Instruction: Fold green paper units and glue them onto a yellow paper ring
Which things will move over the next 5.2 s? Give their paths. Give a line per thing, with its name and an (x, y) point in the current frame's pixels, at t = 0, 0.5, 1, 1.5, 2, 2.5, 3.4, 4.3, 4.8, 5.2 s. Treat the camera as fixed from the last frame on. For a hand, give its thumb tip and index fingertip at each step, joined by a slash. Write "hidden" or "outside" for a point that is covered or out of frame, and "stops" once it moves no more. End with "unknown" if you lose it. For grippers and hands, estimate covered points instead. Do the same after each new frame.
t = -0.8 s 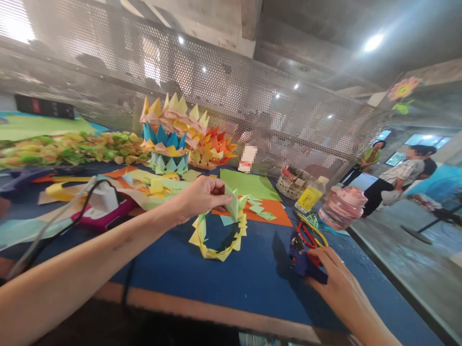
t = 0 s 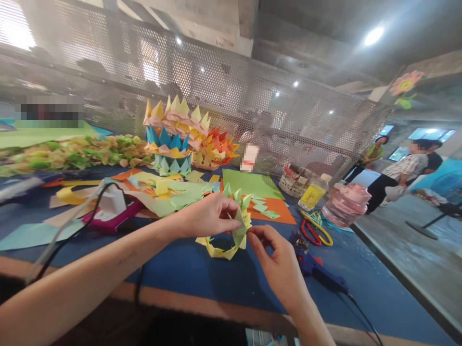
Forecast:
yellow paper ring with green spikes: (225, 229) (225, 229) (223, 221) (206, 223) (201, 226) (200, 226) (197, 225) (199, 232) stops
folded green paper unit: (239, 229) (237, 224) (229, 228) (219, 242) (215, 247) (213, 246) (214, 249) (208, 272) stops
left hand: (241, 227)/(234, 231) (237, 224)/(239, 224) (208, 244)/(217, 241) (203, 253)/(213, 264) unknown
right hand: (250, 233)/(245, 236) (241, 232)/(240, 238) (235, 236)/(232, 239) (229, 246)/(223, 243) (229, 251)/(221, 247) (226, 252)/(220, 251) (224, 255)/(219, 256) (215, 268)/(213, 276) (212, 273)/(207, 280) (214, 272)/(207, 273)

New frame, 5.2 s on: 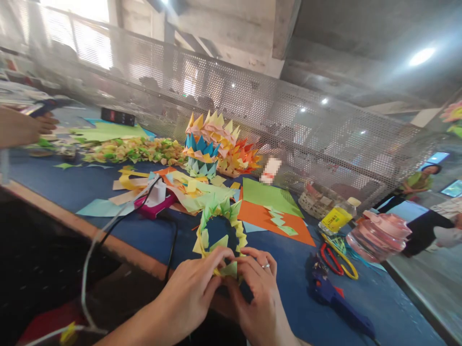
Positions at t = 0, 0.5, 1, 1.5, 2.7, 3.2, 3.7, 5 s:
yellow paper ring with green spikes: (220, 235) (220, 242) (234, 236) (231, 240) (223, 241) stops
folded green paper unit: (230, 269) (227, 277) (222, 250) (214, 255) hidden hidden hidden hidden
folded green paper unit: (289, 231) (289, 231) (289, 231) (289, 231) (289, 231) (289, 231) (278, 253) (289, 293)
left hand: (216, 271)/(233, 259) (214, 279)/(234, 273) (212, 248)/(227, 247) (202, 233)/(218, 213) (210, 286)/(227, 273) unknown
right hand: (234, 272)/(229, 272) (249, 276)/(235, 267) (241, 266)/(240, 273) (232, 275)/(233, 268) (261, 253)/(257, 241) (290, 228)/(291, 222) (283, 242)/(283, 250) (305, 307)/(297, 313)

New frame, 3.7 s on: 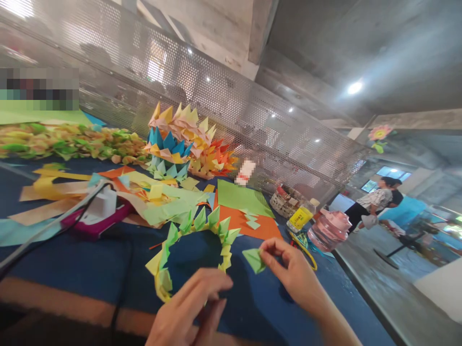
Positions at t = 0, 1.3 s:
folded green paper unit: (254, 259) (282, 315)
left hand: (213, 299)/(230, 289) (288, 291)/(278, 295)
right hand: (260, 250)/(259, 257) (280, 314)/(272, 321)

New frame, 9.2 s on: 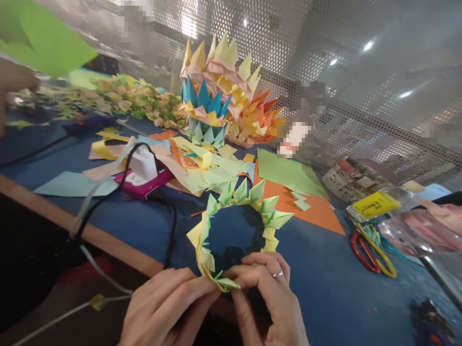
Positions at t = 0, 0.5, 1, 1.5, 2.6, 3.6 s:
yellow paper ring with green spikes: (235, 236) (239, 239) (255, 239) (265, 261) (273, 277) (268, 281)
folded green paper unit: (228, 284) (230, 288) (264, 276) (268, 315) (262, 335) outside
right hand: (241, 288)/(236, 293) (238, 294)/(237, 299) (257, 289)/(259, 292) (264, 330)/(265, 334) outside (258, 342)/outside

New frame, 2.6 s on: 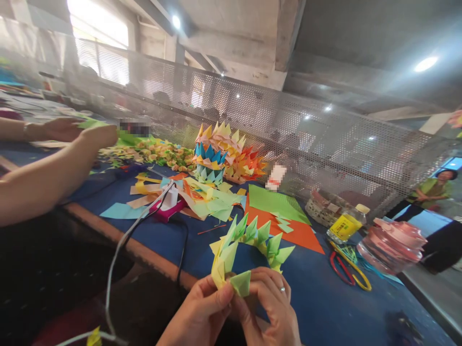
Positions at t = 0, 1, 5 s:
yellow paper ring with green spikes: (249, 256) (245, 254) (247, 237)
folded green paper unit: (285, 228) (285, 228) (273, 235)
right hand: (236, 289)/(238, 296) (239, 285)/(237, 290) (285, 238)/(280, 239)

